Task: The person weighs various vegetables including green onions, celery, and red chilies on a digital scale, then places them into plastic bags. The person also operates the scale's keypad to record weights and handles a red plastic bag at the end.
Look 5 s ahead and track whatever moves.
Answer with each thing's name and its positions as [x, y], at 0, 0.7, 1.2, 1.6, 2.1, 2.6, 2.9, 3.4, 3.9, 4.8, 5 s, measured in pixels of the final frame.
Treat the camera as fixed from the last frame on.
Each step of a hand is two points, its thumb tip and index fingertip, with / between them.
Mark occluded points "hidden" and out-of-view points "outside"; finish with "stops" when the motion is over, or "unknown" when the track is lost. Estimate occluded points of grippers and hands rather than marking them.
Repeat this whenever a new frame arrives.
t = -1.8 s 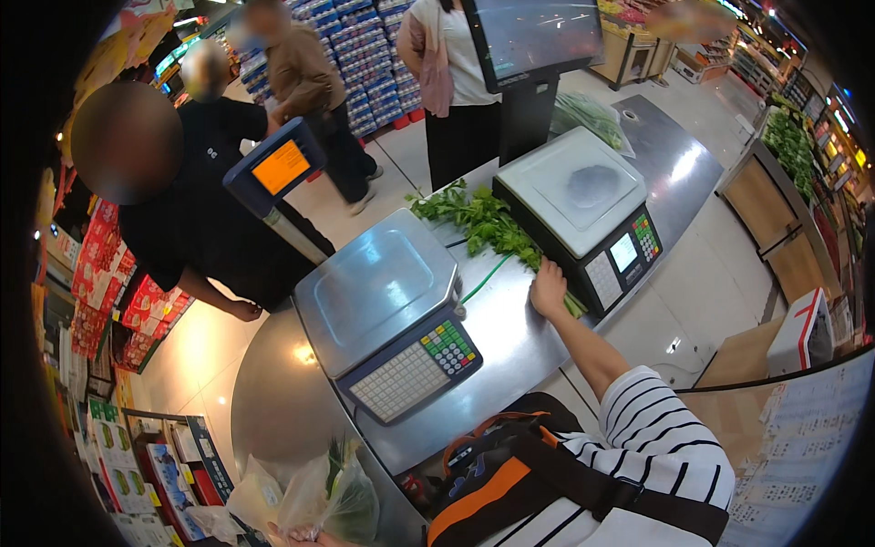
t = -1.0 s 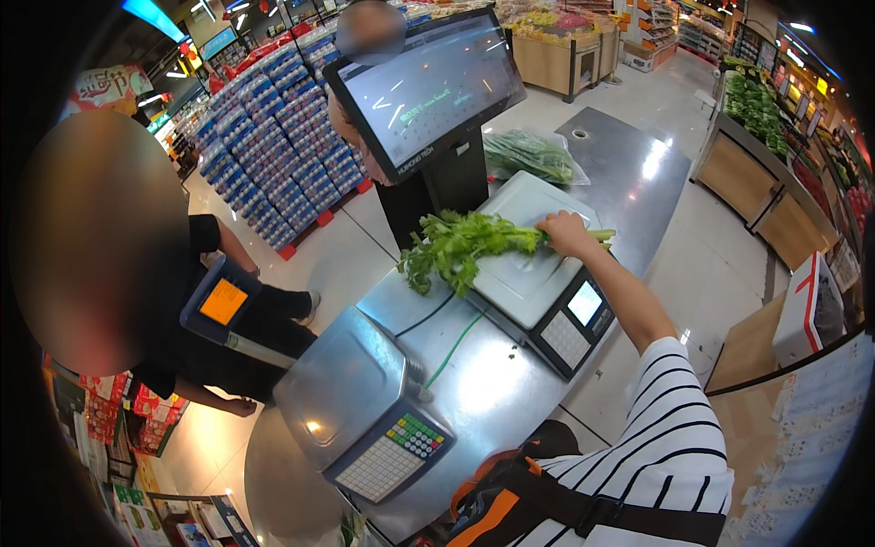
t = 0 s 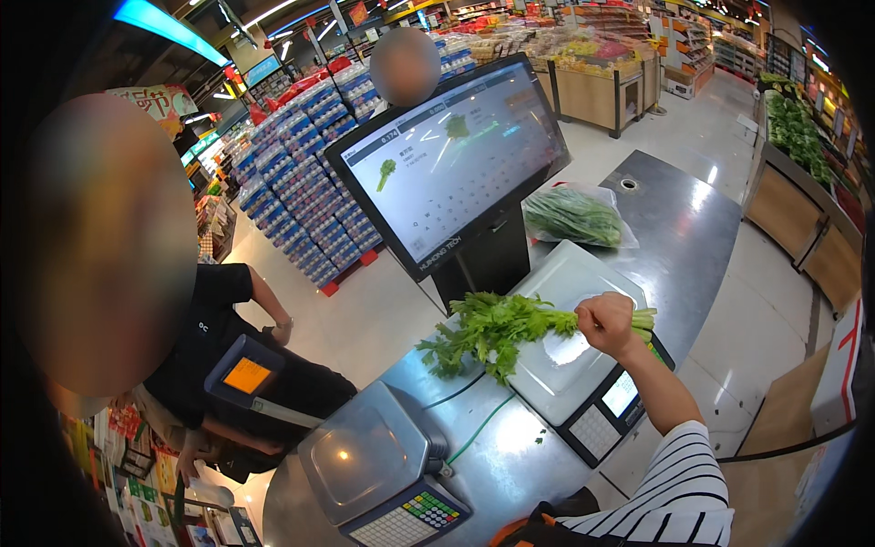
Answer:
celery bunch: [533, 323] [533, 323] [532, 309] [427, 368] [352, 449] [336, 472] [333, 471] [324, 449] [351, 460] [342, 470] [336, 472]
left hand: [302, 539]/[300, 531] outside outside outside outside outside outside [314, 505]/[279, 497] [356, 476]/[356, 480] [346, 482]/[375, 481] [357, 504]/[386, 504]
right hand: [580, 307]/[584, 315] [557, 325]/[561, 285] [567, 320]/[574, 305] [502, 375]/[501, 356] [367, 446]/[354, 431] [388, 470]/[376, 459] [388, 456]/[374, 439] [385, 438]/[383, 421] [385, 446]/[366, 438] [382, 459]/[353, 447] [378, 465]/[352, 449]

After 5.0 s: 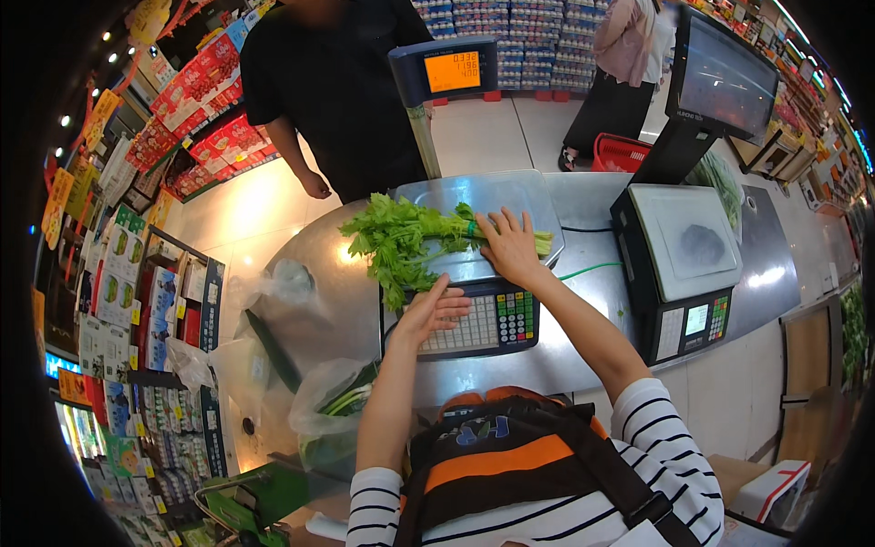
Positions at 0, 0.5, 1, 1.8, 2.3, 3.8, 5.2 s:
clear plastic bag of green onions and vegetables: [331, 410] [331, 410] [331, 410] [331, 410] [331, 410] [331, 410] [351, 417]
white price label: hidden hidden hidden hidden hidden [555, 271] [382, 360]
left hand: [444, 275]/[461, 295] [438, 540]/[441, 535] outside outside outside [347, 405]/[349, 385] [277, 461]/[272, 447]
right hand: [487, 247]/[480, 215] [554, 313]/[556, 303] [505, 340]/[549, 317] [507, 322]/[545, 307] [520, 338]/[546, 321] [556, 276]/[564, 257] [391, 349]/[385, 351]

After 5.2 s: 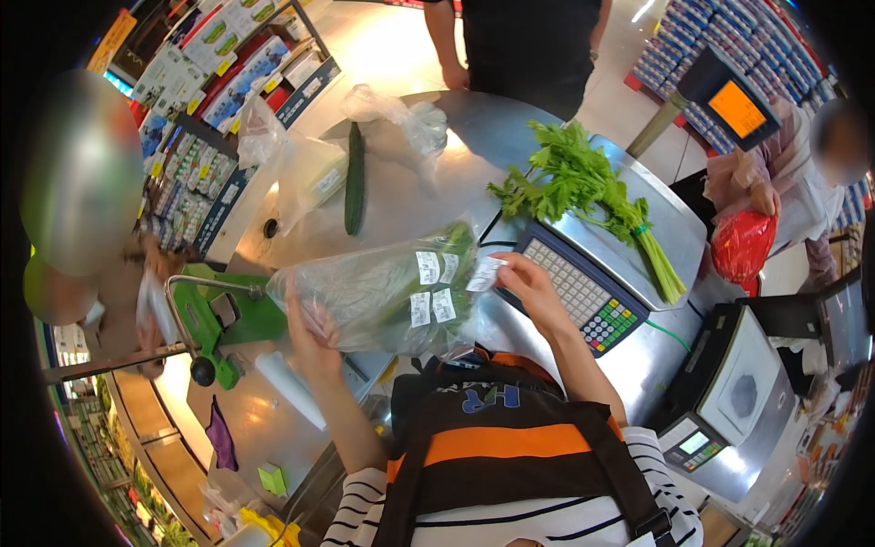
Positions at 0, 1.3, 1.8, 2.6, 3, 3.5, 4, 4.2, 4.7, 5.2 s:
celery bunch: [610, 202] [610, 202] [610, 202] [628, 228] [622, 224] [675, 224] [521, 206] [536, 154] [516, 57] [688, 21]
clear plastic bag of green onions and vegetables: [390, 294] [347, 285] [381, 267] [384, 286] [478, 297] [453, 307] [451, 286] [496, 209] [513, 92] [793, 88]
filled red plastic bag: [742, 243] [742, 243] [742, 243] [742, 243] [742, 243] [742, 243] [742, 243] [742, 243] [742, 243] [722, 262]
white price label: [483, 273] [422, 265] [427, 265] hidden hidden hidden hidden hidden hidden hidden
left hand: [291, 298]/[293, 277] [284, 291]/[288, 274] [310, 323]/[310, 292] [369, 133]/[363, 125] [494, 180]/[485, 190] [456, 193]/[459, 208] [456, 123]/[478, 126] [444, 34]/[462, 42] outside [574, 42]/[573, 29]
right hand: [501, 271]/[491, 268] [400, 276]/[415, 235] [537, 231]/[551, 204] [634, 276]/[632, 295] [550, 268]/[547, 269] [631, 234]/[619, 237] [468, 238]/[470, 232] [526, 207]/[516, 200] [663, 321]/[659, 310] [729, 263]/[754, 273]

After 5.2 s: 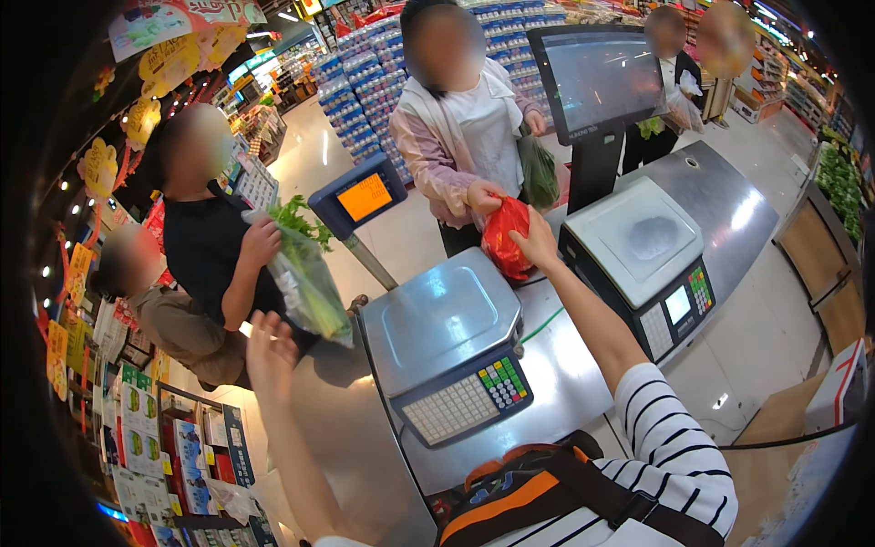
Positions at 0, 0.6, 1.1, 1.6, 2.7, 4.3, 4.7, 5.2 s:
filled red plastic bag: [509, 239] [521, 256] [600, 247] [647, 220] [640, 212] stops
left hand: [264, 324]/[261, 309] [401, 492]/[396, 478] [409, 483]/[412, 477] [471, 468]/[473, 468] [473, 472]/[483, 466] [488, 460]/[494, 460] stops
right hand: [511, 233]/[531, 206] [539, 229]/[540, 221] [643, 191]/[640, 193] [664, 190]/[664, 180] [632, 149]/[629, 130] [632, 130]/[631, 123] [643, 145]/[640, 137] [646, 163]/[647, 147]

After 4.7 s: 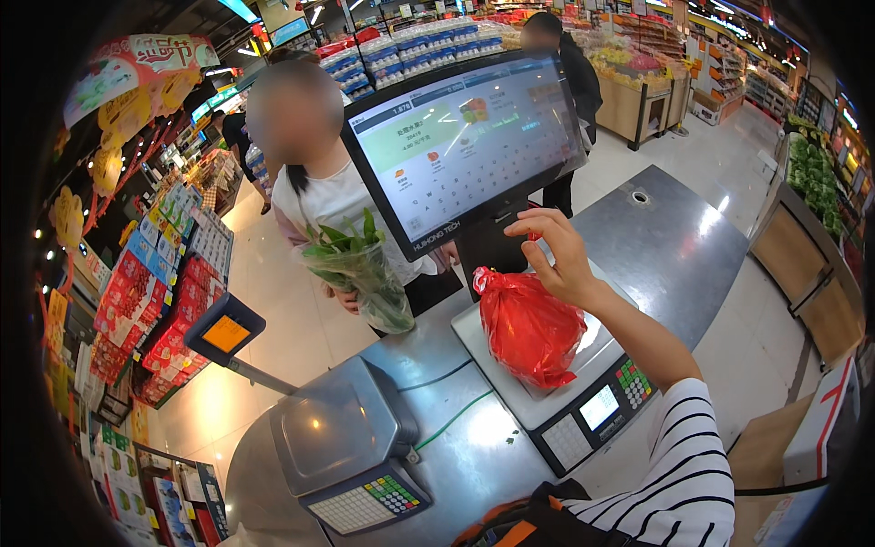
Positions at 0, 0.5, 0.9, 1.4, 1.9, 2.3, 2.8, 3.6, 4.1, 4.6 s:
filled red plastic bag: [530, 328] [530, 328] [525, 334] [436, 374] [294, 450] stops
left hand: [404, 546]/[412, 544] [404, 546]/[411, 544] [401, 546]/[407, 545] outside outside [330, 537]/[316, 523] [311, 521]/[298, 516] [314, 532]/[302, 526] stops
right hand: [525, 244]/[520, 232] [527, 272]/[531, 247] [502, 295]/[519, 249] [430, 323]/[436, 320] [271, 423]/[258, 422] [275, 449]/[259, 424] [428, 482]/[448, 462] [416, 500]/[447, 469] [415, 500]/[441, 466] [408, 485]/[442, 462]

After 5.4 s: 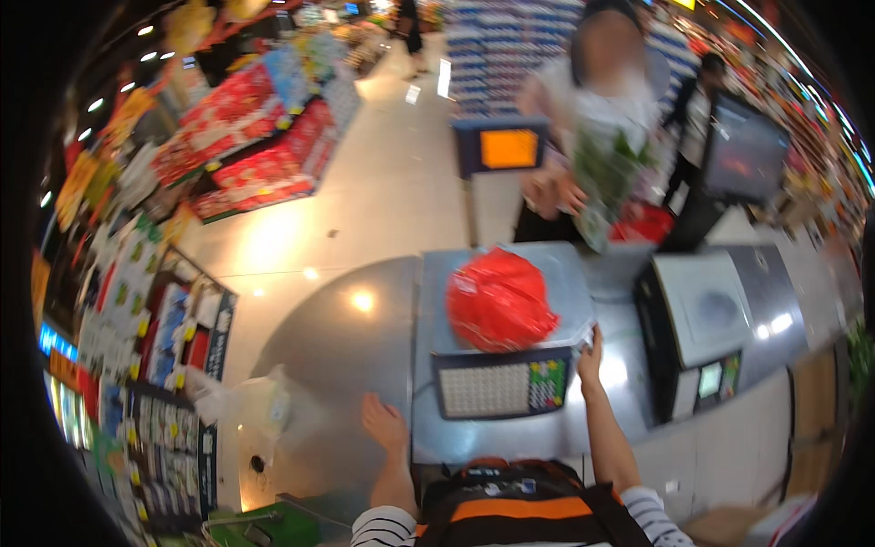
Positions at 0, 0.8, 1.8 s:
white price label: [588, 336] [598, 336] outside
left hand: [387, 406]/[374, 395] [396, 423]/[384, 413] unknown
right hand: [582, 344]/[594, 325] [600, 335]/[602, 335] outside

